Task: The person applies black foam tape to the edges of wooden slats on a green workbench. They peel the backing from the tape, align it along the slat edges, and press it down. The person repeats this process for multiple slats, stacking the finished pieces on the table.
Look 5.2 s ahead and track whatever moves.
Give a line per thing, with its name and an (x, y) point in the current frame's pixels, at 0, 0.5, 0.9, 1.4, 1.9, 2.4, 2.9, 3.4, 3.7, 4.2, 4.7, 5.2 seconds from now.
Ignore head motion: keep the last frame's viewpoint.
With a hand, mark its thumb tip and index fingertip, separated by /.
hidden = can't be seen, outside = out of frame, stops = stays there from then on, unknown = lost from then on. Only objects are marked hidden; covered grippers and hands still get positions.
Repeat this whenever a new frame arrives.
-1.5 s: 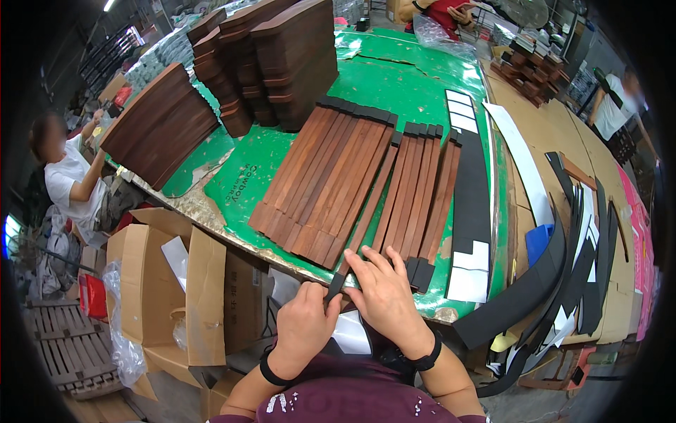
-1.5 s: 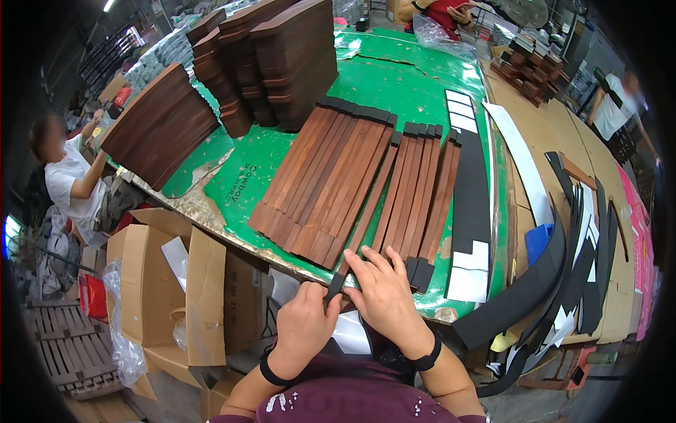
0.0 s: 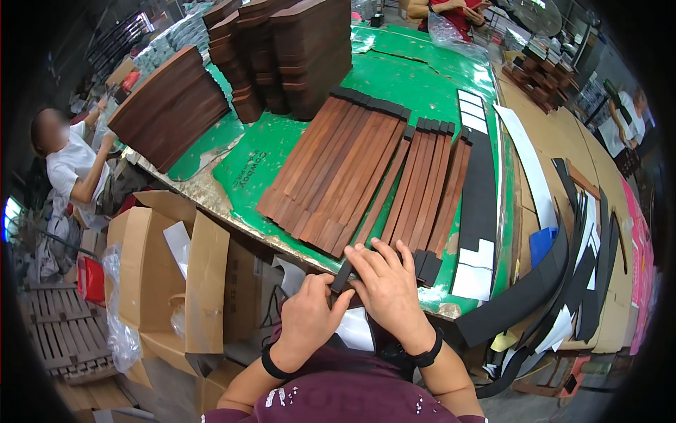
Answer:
left hand: (349, 294)/(332, 282) (343, 284)/(330, 283) (344, 287)/(328, 288) (345, 286)/(328, 286) (344, 285)/(329, 284) (342, 287)/(329, 285) (331, 279)/(318, 275) (345, 279)/(326, 274) (338, 278)/(321, 272) (341, 279)/(324, 277) (341, 280)/(326, 271) (338, 278)/(327, 272)
right hand: (356, 281)/(348, 250) (357, 280)/(351, 245) (355, 279)/(350, 243) (356, 278)/(351, 242) (355, 279)/(350, 244) (353, 278)/(346, 248) (346, 270)/(332, 247) (363, 265)/(367, 218) (435, 190)/(479, 140) (355, 280)/(353, 252) (360, 274)/(354, 253) (351, 273)/(348, 250)

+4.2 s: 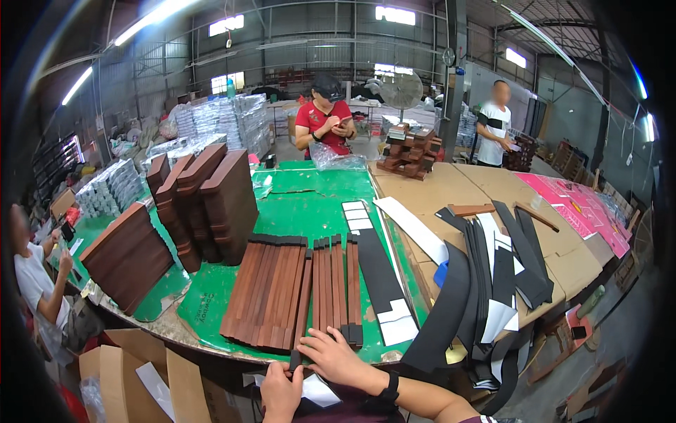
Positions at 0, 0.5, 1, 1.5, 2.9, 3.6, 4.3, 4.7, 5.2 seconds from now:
right hand: (310, 366)/(299, 346) (312, 360)/(300, 346) (306, 363)/(296, 346) (297, 372)/(290, 348) (305, 376)/(296, 331) (304, 373)/(294, 334) (304, 371)/(287, 349) (304, 372)/(289, 352) unknown

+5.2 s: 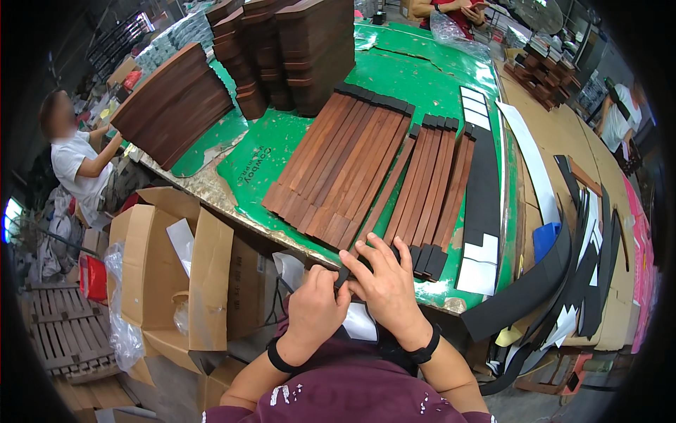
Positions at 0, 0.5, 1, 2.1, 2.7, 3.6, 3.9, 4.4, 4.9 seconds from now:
wooden slat with black foam ends: (383, 198) (384, 198) (384, 198) (403, 196) (407, 191) (406, 170) (408, 186) (410, 194) (408, 194)
left hand: (343, 286)/(335, 277) (344, 287)/(332, 276) (343, 286)/(335, 279) (345, 303)/(337, 292) (342, 296)/(338, 289) (326, 278)/(319, 275) (329, 292)/(324, 288) (332, 286)/(323, 288) (328, 287)/(317, 291)

